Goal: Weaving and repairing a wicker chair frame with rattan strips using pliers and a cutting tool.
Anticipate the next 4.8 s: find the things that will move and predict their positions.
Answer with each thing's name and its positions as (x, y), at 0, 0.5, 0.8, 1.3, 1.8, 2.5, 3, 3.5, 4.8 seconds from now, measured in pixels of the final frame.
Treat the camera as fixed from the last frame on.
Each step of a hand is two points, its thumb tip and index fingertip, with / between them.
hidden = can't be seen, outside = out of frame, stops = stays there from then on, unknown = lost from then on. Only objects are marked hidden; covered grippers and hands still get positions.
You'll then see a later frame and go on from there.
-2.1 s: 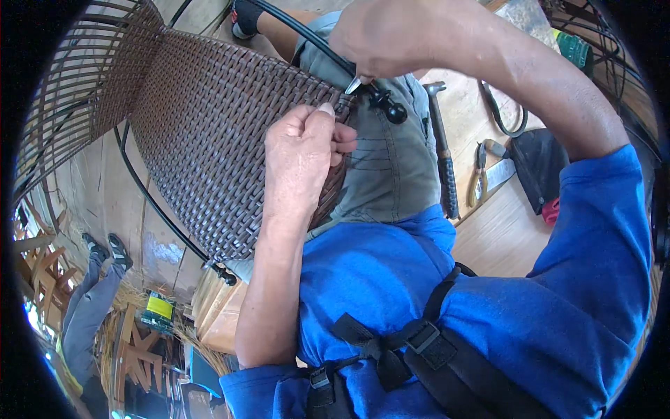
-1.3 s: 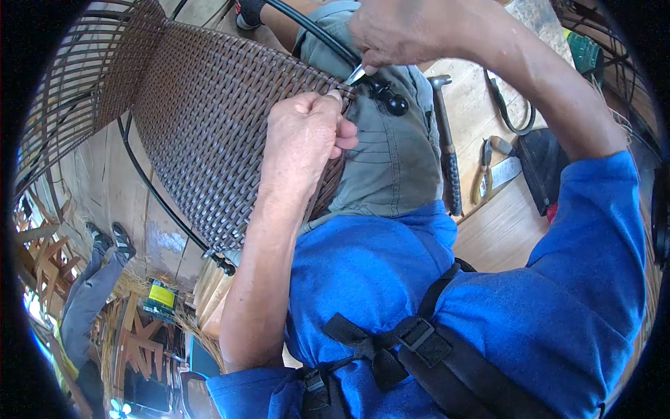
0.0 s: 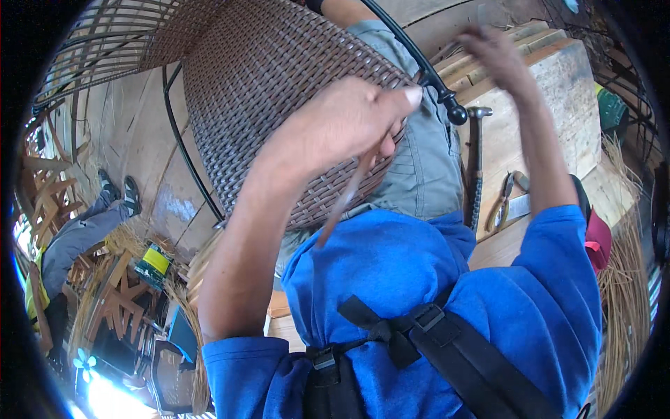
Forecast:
brown wicker chair with black metal frame: (246, 79) (249, 79) (257, 77) (255, 80) (241, 78) (240, 80) (251, 79) (252, 96) (268, 106)
small black-handled knife: (484, 26) (514, 146) (485, 184) (485, 184) hidden hidden hidden hidden hidden
brown rattan strip: (372, 157) (411, 110) (445, 94) (448, 89) (456, 43) (468, 36) (469, 47) (455, 32) (472, 39)
left hand: (416, 106)/(389, 138) (200, 209)/(199, 202) (208, 215)/(220, 219) (212, 207)/(219, 217) (213, 225)/(219, 227) (186, 226)/(208, 231) (188, 220)/(208, 229) (188, 221)/(205, 217) (232, 205)/(220, 209)
right hand: (479, 41)/(474, 37) (515, 133)/(518, 148) (488, 61)/(470, 77) (510, 13)/(510, 26) (456, 5)/(437, 9) (471, 11)/(457, 19) (468, 20)/(459, 22) (477, 30)/(464, 34) (458, 36)/(461, 33)

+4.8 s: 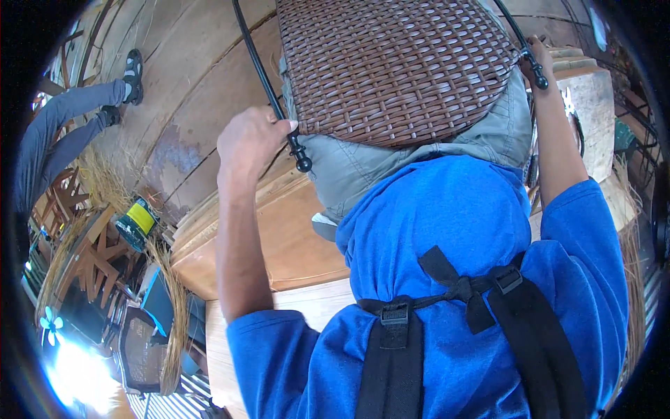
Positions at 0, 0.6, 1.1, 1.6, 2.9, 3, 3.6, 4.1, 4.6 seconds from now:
brown wicker chair with black metal frame: (361, 37) (365, 30) (366, 16) outside outside outside hidden hidden hidden
brown rattan strip: (520, 52) (526, 56) (536, 57) (517, 59) hidden hidden hidden hidden hidden
left hand: (296, 121)/(273, 127) (292, 124)/(266, 125) (291, 121)/(265, 125) (294, 130)/(275, 128) (242, 123)/(227, 121) (188, 114)/(179, 112) unknown
right hand: (525, 44)/(525, 43) (525, 39)/(513, 40) (518, 42)/(512, 40) (524, 43)/(512, 43) (583, 36)/(569, 23) unknown

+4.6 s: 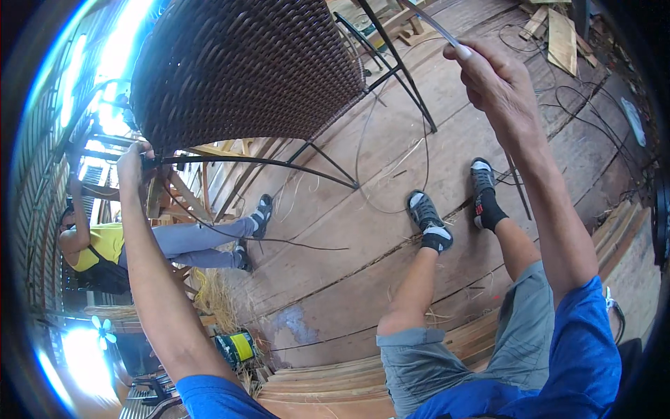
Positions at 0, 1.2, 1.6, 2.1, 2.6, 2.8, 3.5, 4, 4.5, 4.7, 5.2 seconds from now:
brown wicker chair with black metal frame: (262, 79) (267, 76) (267, 78) (255, 97) (259, 103) (262, 96) (264, 98) (284, 135) (394, 304) (418, 322) (427, 288)
brown rattan strip: (445, 37) (453, 106) (452, 102) (492, 108) (491, 98) (470, 97) (470, 88) (523, 82) (592, 198) (587, 224) (568, 261)
left hand: (143, 144)/(149, 151) (144, 150)/(150, 154) (147, 151)/(152, 157) (143, 144)/(152, 148) (148, 151)/(157, 153) (150, 153)/(156, 154) (153, 156)/(162, 154) (159, 221)/(176, 212) (275, 370)/(263, 353) (328, 389)/(312, 376) (352, 384)/(339, 375)
right hand: (463, 51)/(445, 55) (523, 226)/(515, 223) (525, 240)/(519, 243) (530, 231)/(523, 236) (522, 235)/(518, 234) (517, 243)/(514, 234) (514, 235)/(513, 234) (523, 226)/(529, 210) (628, 249)/(607, 224) (621, 273)/(617, 246) (554, 316)/(541, 318)

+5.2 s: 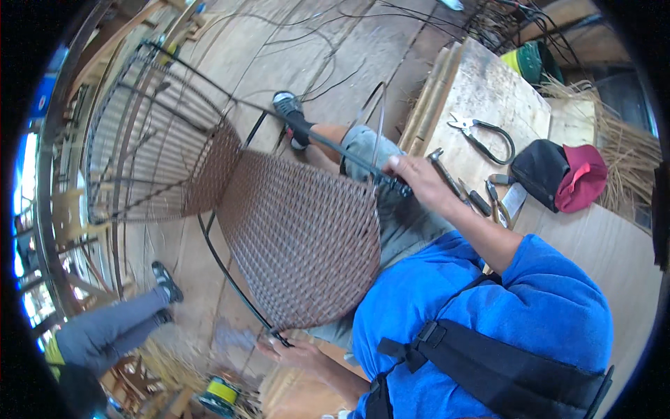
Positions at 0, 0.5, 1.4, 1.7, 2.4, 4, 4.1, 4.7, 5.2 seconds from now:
brown wicker chair with black metal frame: (256, 209) (255, 210) (256, 195) (254, 186) (249, 200) (108, 112) (108, 114) (162, 61) (184, 58)
left hand: (279, 339)/(265, 339) (275, 340)/(283, 332) (219, 375)/(218, 368) (241, 357)/(244, 354) (278, 321)/(280, 325) (66, 180)/(49, 181) (71, 170)/(55, 171) (139, 47)/(126, 53) (184, 44)/(172, 52)
right hand: (392, 161)/(388, 173) (387, 124)/(389, 133) (367, 162)/(366, 164) (357, 175)/(356, 175) (296, 267)/(287, 260) (322, 60)/(323, 63) (325, 56)/(326, 58) (400, 34)/(401, 37) (411, 14)/(411, 13)

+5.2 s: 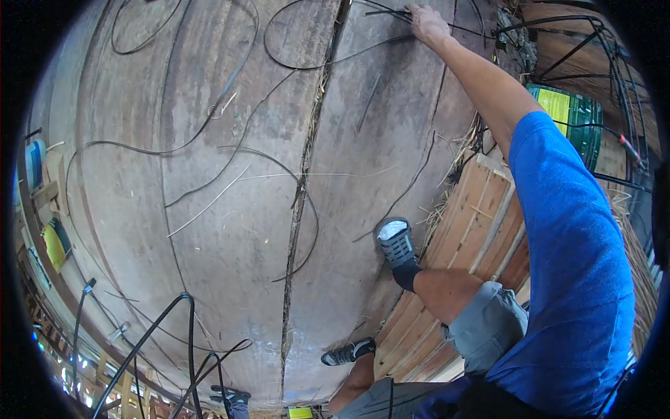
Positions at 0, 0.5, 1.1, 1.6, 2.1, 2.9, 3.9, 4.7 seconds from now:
brown wicker chair with black metal frame: (141, 377) (133, 366) outside outside outside (139, 383) (168, 388) outside
long brown rattan strip: (408, 15) (335, 117) (378, 417) outside (514, 330) hidden hidden hidden
thin brown rattan strip: hidden hidden hidden hidden hidden (358, 65) (356, 8) (416, 374)
left hand: (126, 381)/(118, 377) (123, 387)/(115, 376) outside outside outside unknown
right hand: (421, 13)/(415, 7) (333, 101)/(320, 88) outside outside unknown

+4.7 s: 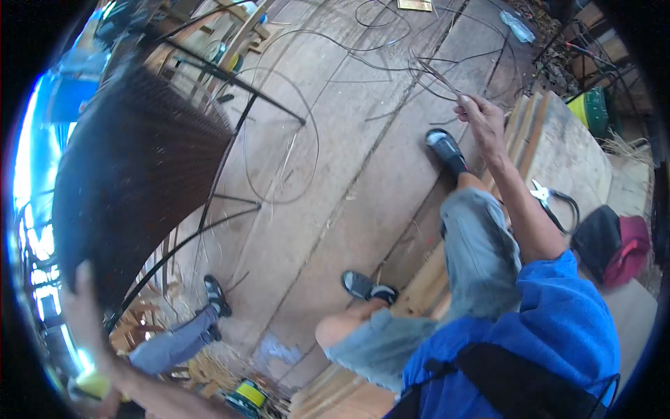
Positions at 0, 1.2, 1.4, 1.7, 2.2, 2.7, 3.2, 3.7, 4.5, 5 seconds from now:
brown wicker chair with black metal frame: (147, 168) (341, 257) (356, 263) stops
small black-handled knife: (537, 268) (537, 268) (537, 268) (537, 268) (537, 268) (537, 268) (537, 268) (537, 268) (503, 308) (395, 325)
snips with black loop handles: (555, 204) (555, 204) (551, 206) (546, 197) (518, 297) (482, 314) (492, 311) (559, 206) (557, 252) (557, 252)
thin brown rattan strip: (445, 84) (460, 316) (371, 287) (351, 331) (425, 281) (435, 279) (430, 282) (345, 337) (503, 285) (568, 200)
left hand: (83, 264)/(76, 255) (449, 343)/(446, 335) (353, 367)/(349, 353) (320, 390)/(314, 373) (463, 322)/(466, 317) (465, 326)/(467, 319) (461, 327)/(461, 321) (308, 418)/(307, 403) (489, 330)/(496, 326) (404, 342)/(407, 328)
right hand: (467, 98)/(460, 97) (488, 336)/(484, 326) (539, 199)/(546, 175) (539, 201)/(546, 178) (497, 296)/(501, 281) (478, 342)/(484, 313) (494, 331)/(498, 302) (544, 213)/(551, 197) (498, 342)/(498, 332) (576, 225)/(576, 219)

